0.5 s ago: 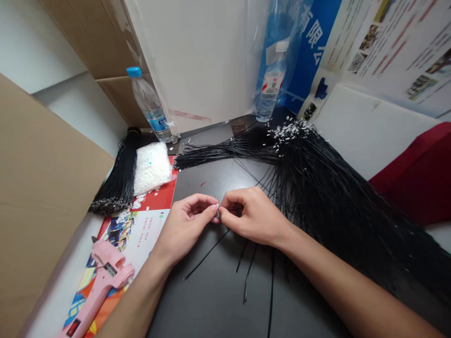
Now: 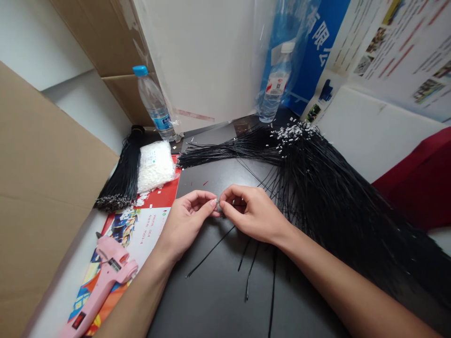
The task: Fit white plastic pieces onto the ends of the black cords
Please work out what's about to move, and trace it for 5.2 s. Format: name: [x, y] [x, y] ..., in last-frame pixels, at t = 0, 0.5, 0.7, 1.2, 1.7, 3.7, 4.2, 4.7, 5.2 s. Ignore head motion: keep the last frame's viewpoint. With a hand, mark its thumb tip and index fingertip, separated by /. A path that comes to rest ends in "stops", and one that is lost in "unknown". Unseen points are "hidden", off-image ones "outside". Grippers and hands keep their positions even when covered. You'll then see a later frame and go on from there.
black cord: [219, 207] [221, 206] [221, 207] [218, 201] [320, 116] hidden hidden hidden hidden
left hand: [224, 201]/[219, 200] [226, 203]/[223, 201] [225, 203]/[221, 203] [217, 195]/[210, 197] [207, 204]/[212, 207] [191, 195]/[192, 192] [221, 198]/[218, 197] [221, 200]/[222, 197] [221, 205]/[224, 204]
right hand: [223, 206]/[220, 210] [223, 207]/[223, 212] [223, 207]/[224, 212] [221, 206]/[220, 201] [305, 122]/[314, 119] unknown

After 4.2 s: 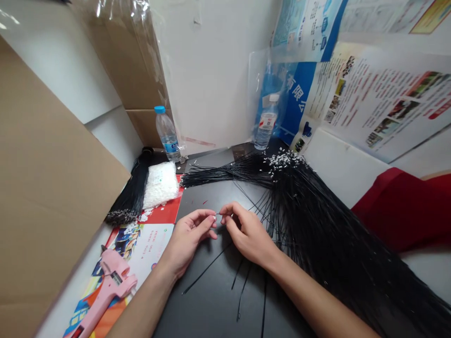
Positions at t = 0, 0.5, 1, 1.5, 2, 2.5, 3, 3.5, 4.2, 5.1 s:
black cord: [220, 215] [218, 221] [221, 218] [219, 218] [219, 220] [220, 221] [221, 227] [223, 221] [221, 226] [221, 230]
small white plastic piece: [214, 218] [215, 220] [214, 219] [212, 218] [216, 221] [217, 222] [218, 222] [219, 223] [218, 227] [219, 231]
left hand: [218, 216]/[216, 216] [218, 218]/[219, 216] [218, 223]/[221, 222] [216, 217]/[213, 218] [218, 219]/[218, 221] [220, 221]/[218, 221] [213, 227]/[223, 231] [223, 221]/[218, 223] [221, 226]/[215, 225] [221, 228]/[216, 231]
right hand: [227, 218]/[220, 218] [220, 219]/[219, 225] [224, 218]/[221, 220] [221, 218]/[221, 222] [222, 222]/[220, 226] [223, 222]/[220, 224] [218, 227]/[223, 237] [227, 222]/[225, 227] [226, 225]/[223, 231] [225, 229]/[223, 235]

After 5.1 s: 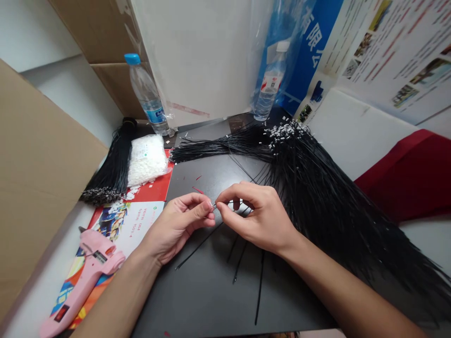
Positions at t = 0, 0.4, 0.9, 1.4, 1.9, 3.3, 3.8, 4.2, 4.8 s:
black cord: [215, 206] [215, 205] [218, 207] [214, 206] [215, 203] [322, 137] [302, 157] [311, 143] hidden
left hand: [215, 202]/[210, 206] [216, 203]/[211, 208] [219, 200]/[214, 204] [218, 200]/[214, 201] [221, 199]/[217, 208] [130, 198]/[136, 198] unknown
right hand: [220, 204]/[218, 210] [221, 205]/[216, 210] [223, 200]/[224, 210] [219, 204]/[218, 207] [217, 202]/[216, 206] [325, 142]/[328, 143] [307, 160]/[309, 161] [316, 145]/[317, 150] [196, 148]/[197, 150]

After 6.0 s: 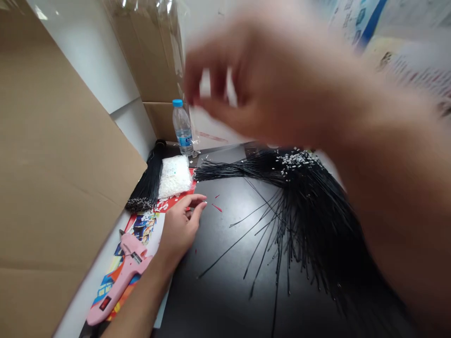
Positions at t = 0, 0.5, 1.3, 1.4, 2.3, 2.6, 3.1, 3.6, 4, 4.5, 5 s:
black cord: [187, 106] [223, 208] [225, 211] [225, 211] [225, 215] [225, 215] [225, 215] [226, 216] [226, 217] [232, 213] [228, 219]
small white plastic piece: [206, 202] [216, 210] [220, 212] [221, 212] [222, 213] [222, 213] [223, 213] [224, 215] [224, 216] [225, 213] [227, 218]
left hand: [204, 203]/[206, 201] [220, 208]/[217, 208] [222, 209]/[222, 208] [223, 210]/[221, 208] [228, 213]/[221, 210] [227, 213]/[221, 210] [228, 214]/[223, 211] [229, 214]/[224, 213] [230, 215]/[223, 215] [228, 212]/[223, 210] [233, 218]/[227, 218]
right hand: [234, 135]/[229, 164] [228, 209]/[224, 211] [230, 212]/[226, 215] [230, 212]/[227, 215] [232, 216]/[230, 218] [232, 217]/[231, 220] [233, 219]/[232, 221] [234, 220]/[230, 218] [234, 220]/[230, 220] [229, 218]/[227, 205] [232, 221]/[231, 224]

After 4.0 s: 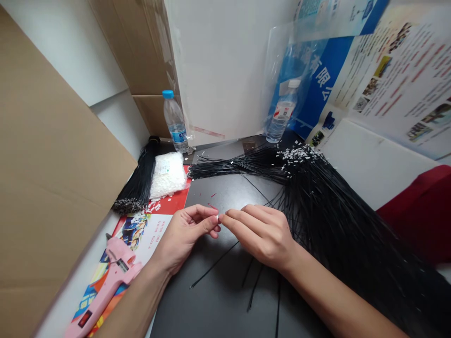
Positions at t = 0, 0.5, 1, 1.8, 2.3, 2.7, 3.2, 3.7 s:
black cord: [220, 219] [227, 214] [223, 221] [222, 217] [219, 215] [238, 190] [326, 149] hidden
small white plastic piece: [218, 218] [219, 213] [222, 220] [219, 215] [217, 212] [225, 186] hidden hidden
left hand: [224, 216]/[218, 215] [222, 213]/[218, 210] [227, 220]/[222, 219] [227, 214]/[222, 220] [223, 213]/[220, 217] [208, 209]/[204, 206] unknown
right hand: [229, 222]/[225, 221] [223, 220]/[222, 204] [227, 222]/[226, 226] [224, 217]/[225, 223] [223, 216]/[223, 221] [252, 198]/[255, 202] [333, 149]/[330, 150] [288, 149]/[292, 151]

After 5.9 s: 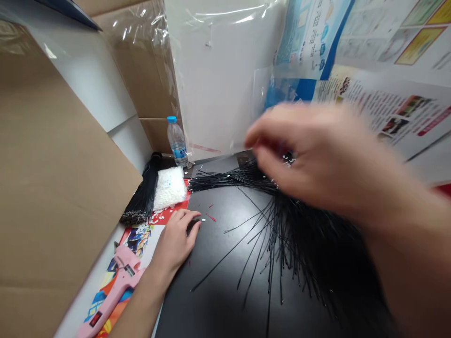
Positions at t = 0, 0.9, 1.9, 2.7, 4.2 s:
small white plastic piece: [203, 221] [216, 215] [219, 214] [221, 215] [217, 216]
left hand: [196, 222]/[201, 217] [216, 218]/[218, 215] [222, 213]/[219, 215] [224, 216]/[221, 216] [219, 213]/[215, 217]
right hand: [246, 171]/[241, 173] [223, 217]/[221, 219] [226, 216]/[224, 219] [227, 216]/[224, 219] [227, 219]/[223, 220]

